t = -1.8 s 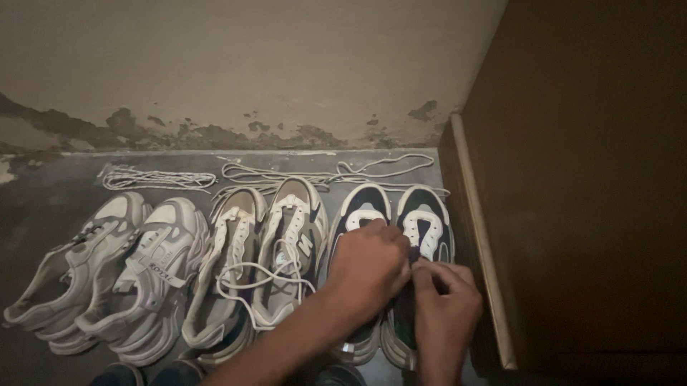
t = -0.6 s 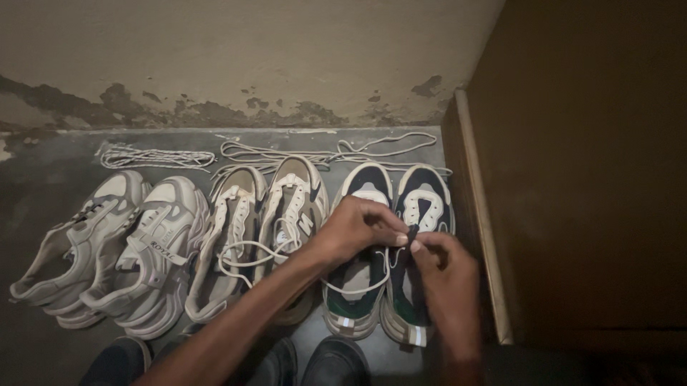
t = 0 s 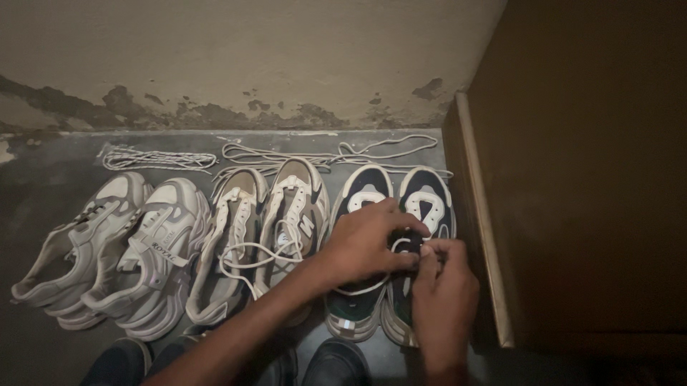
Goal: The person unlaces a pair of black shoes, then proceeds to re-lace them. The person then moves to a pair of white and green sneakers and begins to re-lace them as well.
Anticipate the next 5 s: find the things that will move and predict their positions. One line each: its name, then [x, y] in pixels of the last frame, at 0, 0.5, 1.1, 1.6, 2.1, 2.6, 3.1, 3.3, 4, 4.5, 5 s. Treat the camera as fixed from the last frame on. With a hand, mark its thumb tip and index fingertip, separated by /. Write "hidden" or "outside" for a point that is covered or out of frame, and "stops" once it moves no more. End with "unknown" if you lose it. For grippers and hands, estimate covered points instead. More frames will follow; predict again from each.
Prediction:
white shoelace: [352, 292] [296, 259] [419, 243] [303, 244] [442, 237] [387, 236] [370, 223] [372, 225] [378, 225] [382, 231] [393, 239]
left hand: [413, 265]/[420, 232] [408, 261]/[414, 230] [407, 263]/[415, 229] [403, 270]/[417, 225] [405, 271]/[415, 228] [350, 226]/[357, 214] [292, 173]/[310, 179] [296, 175]/[316, 182] [307, 192]/[324, 196] [290, 175]/[315, 189] [310, 202]/[327, 204]
right hand: [428, 250]/[428, 252] [448, 249]/[443, 246] [494, 273]/[516, 261] [420, 261]/[425, 249] [559, 236]/[585, 231] [408, 259]/[414, 239] [432, 258]/[431, 259] [448, 245]/[444, 244] [446, 245]/[454, 228] [420, 264]/[423, 252] [483, 237]/[481, 228]

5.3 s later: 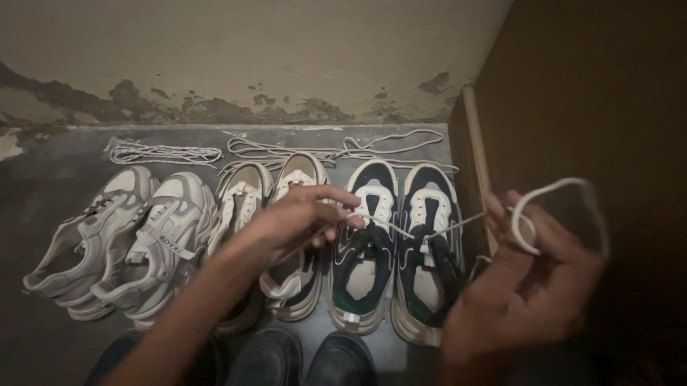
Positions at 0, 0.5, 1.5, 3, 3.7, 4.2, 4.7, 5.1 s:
white shoelace: [440, 232] [474, 226] [433, 246] [362, 251] [359, 243] [335, 217] [312, 220] [325, 224]
left hand: [342, 214]/[358, 205] [381, 220]/[390, 216] [305, 173]/[321, 178] [383, 279]/[397, 247] [298, 193]/[292, 190] [409, 296]/[423, 279] [402, 223]/[398, 219] [417, 208]/[415, 203]
right hand: [526, 227]/[526, 222] [578, 245]/[588, 237] [527, 240]/[531, 234] [400, 279]/[416, 274] [441, 318]/[443, 314] [410, 272]/[428, 271] [436, 235]/[451, 233] [432, 214]/[443, 212]

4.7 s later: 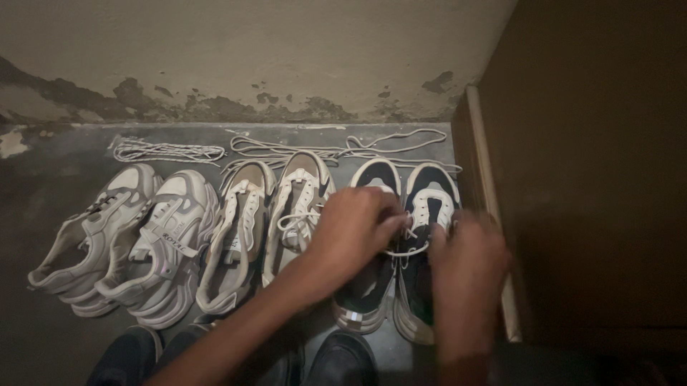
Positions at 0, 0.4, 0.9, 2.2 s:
white shoelace: [313, 221] [326, 226] [333, 229] [336, 230]
left hand: [403, 223]/[399, 220] [418, 209]/[416, 204] [427, 215]/[424, 208] [426, 206]/[420, 208]
right hand: [437, 236]/[451, 234] [432, 216]/[444, 213] [440, 211]/[447, 212] [447, 203]/[449, 203]

